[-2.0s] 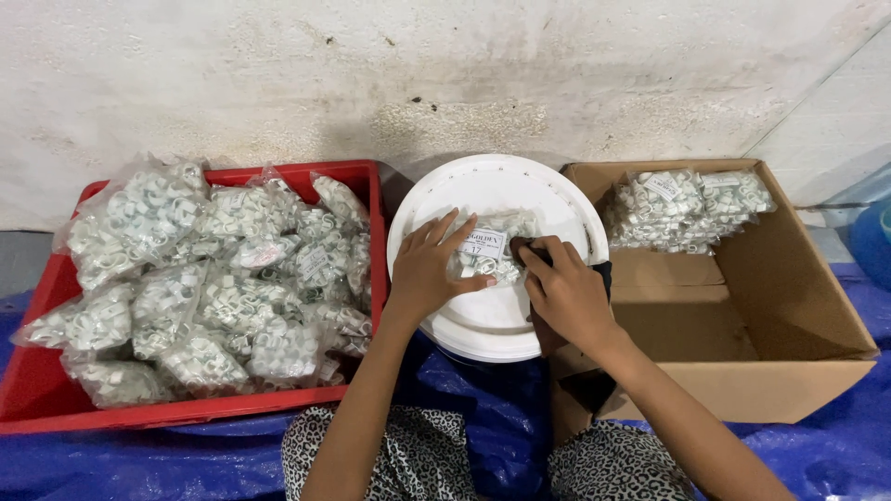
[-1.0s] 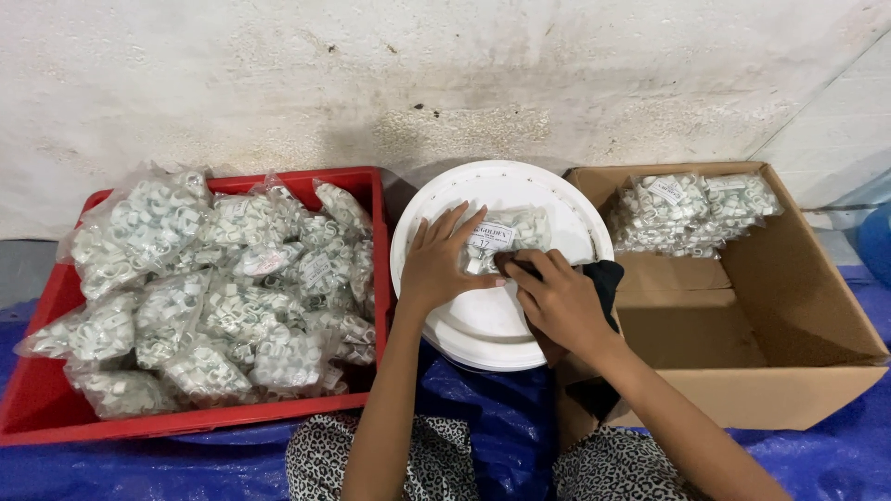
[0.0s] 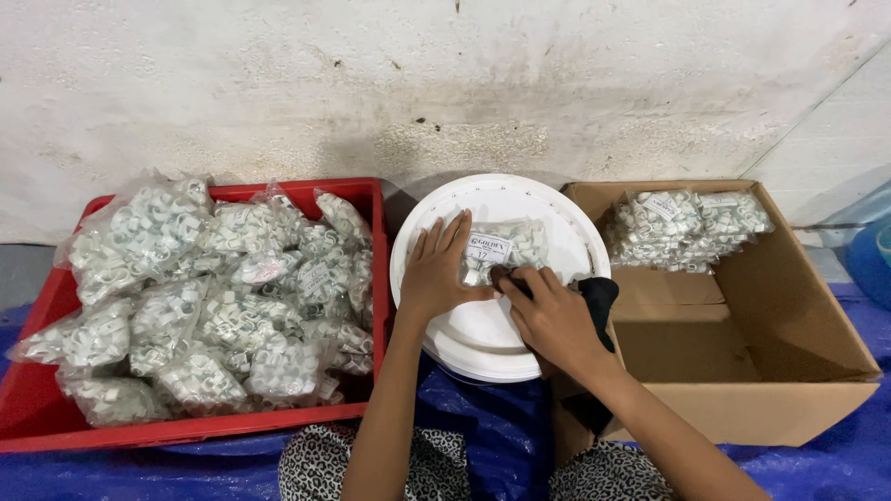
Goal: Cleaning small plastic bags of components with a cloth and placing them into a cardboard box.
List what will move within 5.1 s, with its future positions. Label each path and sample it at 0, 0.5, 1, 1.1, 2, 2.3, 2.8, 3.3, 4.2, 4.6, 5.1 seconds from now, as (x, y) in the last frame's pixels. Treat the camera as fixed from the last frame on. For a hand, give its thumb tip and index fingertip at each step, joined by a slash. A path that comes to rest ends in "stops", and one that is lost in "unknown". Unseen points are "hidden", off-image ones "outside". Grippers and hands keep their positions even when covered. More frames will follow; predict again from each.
dark cleaning cloth: (592, 301) (596, 295) (596, 286) (597, 286) (572, 309) (569, 309) (568, 315) (563, 317) (587, 303) (579, 304) (589, 301)
right hand: (518, 295)/(500, 279) (532, 289)/(517, 276) (531, 290)/(516, 280) (538, 284)/(524, 272) (540, 273)/(529, 259) (536, 280)/(524, 267) (538, 275)/(526, 262) (540, 273)/(531, 256) (511, 295)/(496, 283) (494, 298)/(479, 284) (518, 287)/(506, 266)

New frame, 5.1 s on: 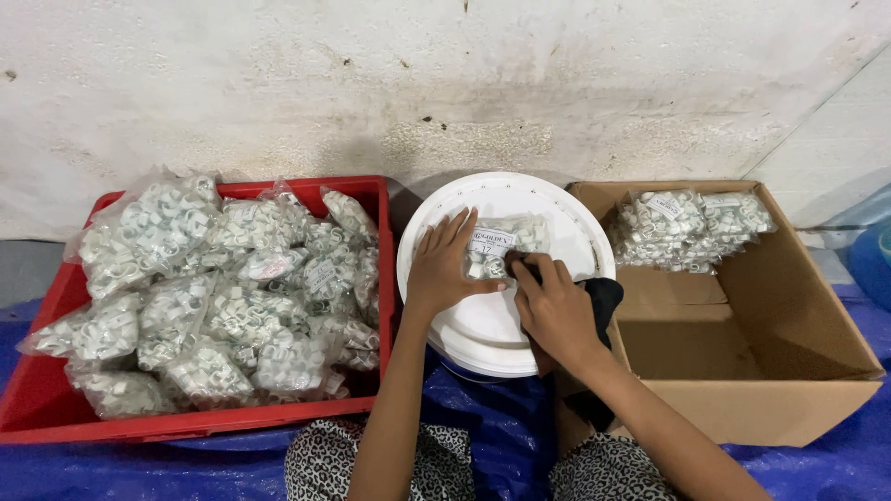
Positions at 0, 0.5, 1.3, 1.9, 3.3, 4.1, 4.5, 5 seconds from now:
dark cleaning cloth: (596, 299) (595, 295) (560, 318) (579, 306) (589, 312) (577, 320) stops
right hand: (525, 284)/(514, 263) (528, 283)/(514, 263) (541, 275)/(533, 255) (554, 254)/(540, 239) (511, 297)/(497, 280) (558, 286)/(540, 273) (559, 275)/(543, 264) (554, 266)/(539, 251)

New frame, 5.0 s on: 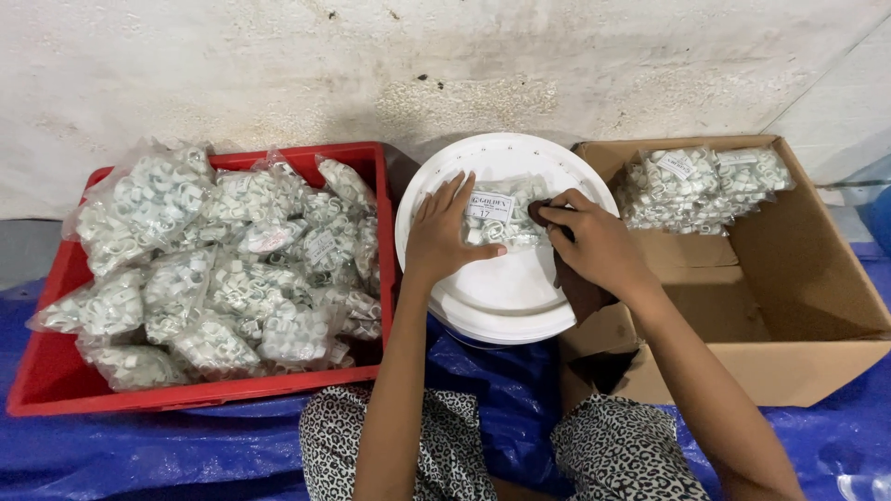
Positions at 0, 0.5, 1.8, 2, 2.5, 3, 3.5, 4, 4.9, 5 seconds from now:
dark cleaning cloth: (579, 278) (565, 290) (559, 291) (557, 293) (564, 278) (576, 261) (571, 244) (569, 247) (569, 277) (564, 276)
right hand: (554, 230)/(538, 215) (536, 245)/(526, 221) (537, 227)/(526, 209) (528, 239)/(513, 224) (531, 222)/(513, 209) (534, 203)/(519, 192) (545, 188)/(529, 177) (557, 204)/(544, 188) (557, 238)/(546, 218) (552, 241)/(544, 220)

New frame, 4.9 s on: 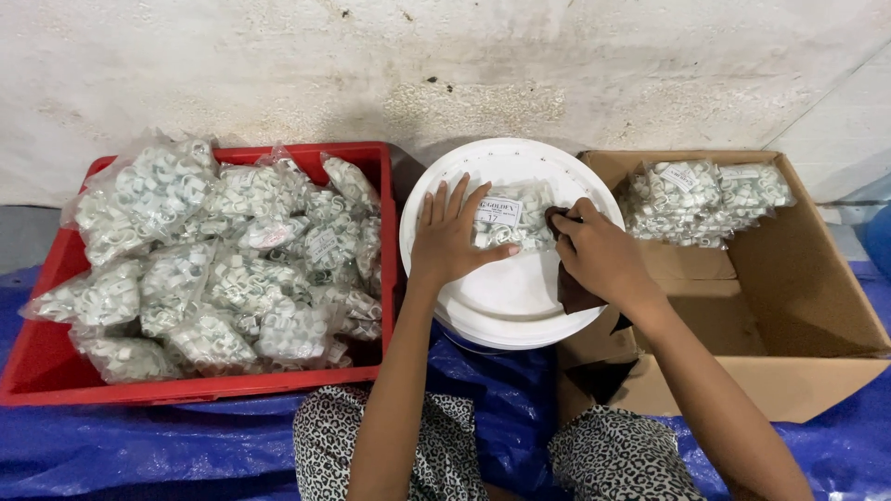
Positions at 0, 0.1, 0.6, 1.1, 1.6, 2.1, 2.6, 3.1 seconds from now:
left hand: (518, 253)/(489, 185) (519, 258)/(490, 185) (516, 265)/(489, 184) stops
right hand: (565, 242)/(554, 222) (561, 244)/(552, 223) (539, 255)/(532, 227) (528, 262)/(517, 238) (547, 256)/(539, 231) (553, 258)/(543, 234) (545, 249)/(533, 229) (546, 251)/(535, 227)

